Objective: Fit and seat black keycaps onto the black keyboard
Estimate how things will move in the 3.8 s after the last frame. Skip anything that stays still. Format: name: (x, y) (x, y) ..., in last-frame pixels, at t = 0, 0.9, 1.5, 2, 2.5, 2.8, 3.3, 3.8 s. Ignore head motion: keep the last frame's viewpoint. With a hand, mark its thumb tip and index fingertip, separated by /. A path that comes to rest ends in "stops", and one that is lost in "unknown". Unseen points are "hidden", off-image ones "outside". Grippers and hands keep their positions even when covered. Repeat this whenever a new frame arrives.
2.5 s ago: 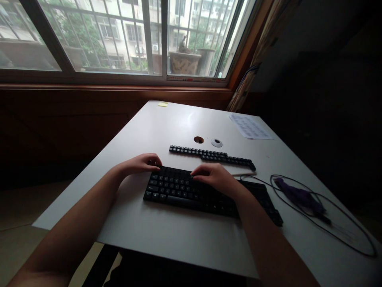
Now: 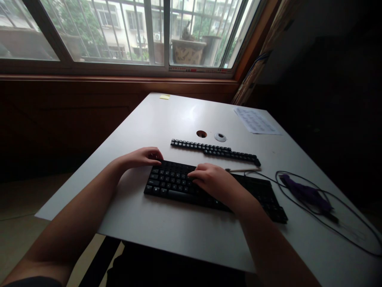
right hand: (196, 180)/(189, 179) (198, 180)/(192, 177) (197, 177)/(192, 177) (196, 177)/(192, 177) (196, 178)/(192, 178) (195, 180)/(191, 179) (197, 173)/(193, 170) (194, 177)/(192, 166)

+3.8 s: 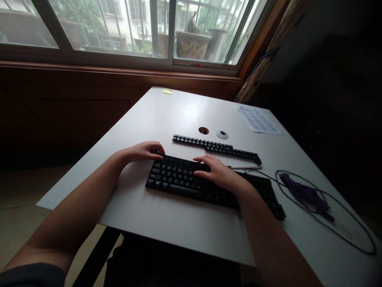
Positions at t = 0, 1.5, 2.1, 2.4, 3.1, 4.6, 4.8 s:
left hand: (163, 159)/(164, 156) (163, 159)/(163, 156) (163, 158)/(163, 156) (163, 159)/(164, 156) (175, 169)/(178, 160) stops

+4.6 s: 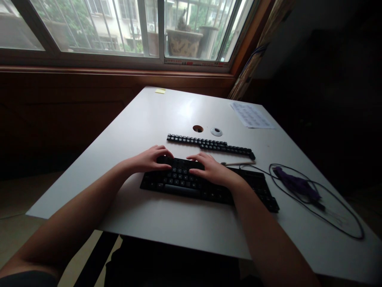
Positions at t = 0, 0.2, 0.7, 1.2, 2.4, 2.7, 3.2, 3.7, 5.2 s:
black keycap: (201, 146) (201, 146) (201, 146) (201, 146) (201, 157) (201, 156) (200, 157) (196, 171) (197, 171)
right hand: (191, 171)/(187, 160) (190, 170)/(187, 160) (191, 168)/(187, 158) (191, 170)/(187, 158) (206, 154)/(201, 144) (203, 155)/(199, 153) (202, 158)/(200, 157) (197, 173)/(197, 172) (198, 174)/(199, 173)

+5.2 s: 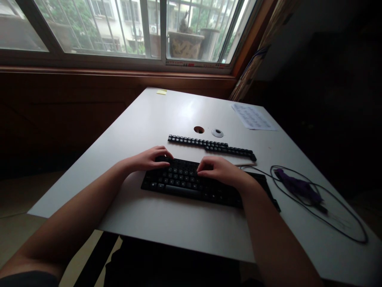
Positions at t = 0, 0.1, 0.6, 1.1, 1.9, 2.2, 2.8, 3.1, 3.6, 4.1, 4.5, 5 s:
right hand: (199, 175)/(200, 174) (199, 175)/(200, 174) (198, 174)/(200, 174) (197, 175)/(198, 175) (197, 174)/(193, 162) (196, 174)/(192, 163) (197, 174)/(192, 161) (197, 173)/(192, 161) (197, 172)/(192, 160) (213, 154)/(206, 144) (213, 156)/(207, 143) (209, 156)/(202, 149)

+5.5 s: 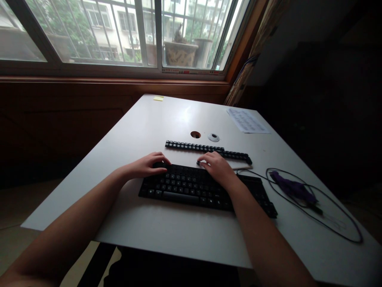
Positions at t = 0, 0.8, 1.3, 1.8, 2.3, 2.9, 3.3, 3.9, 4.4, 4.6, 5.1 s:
black keycap: (199, 163) (200, 177) (198, 180) (199, 179) (198, 179) (197, 180) (197, 179) hidden hidden hidden hidden
right hand: (202, 163)/(198, 163) (204, 179)/(201, 178) (202, 181)/(199, 182) (202, 181)/(198, 182) (202, 181)/(198, 182) (202, 183)/(198, 183) (201, 183)/(197, 181) (199, 175)/(196, 170) (198, 179)/(195, 170) stops

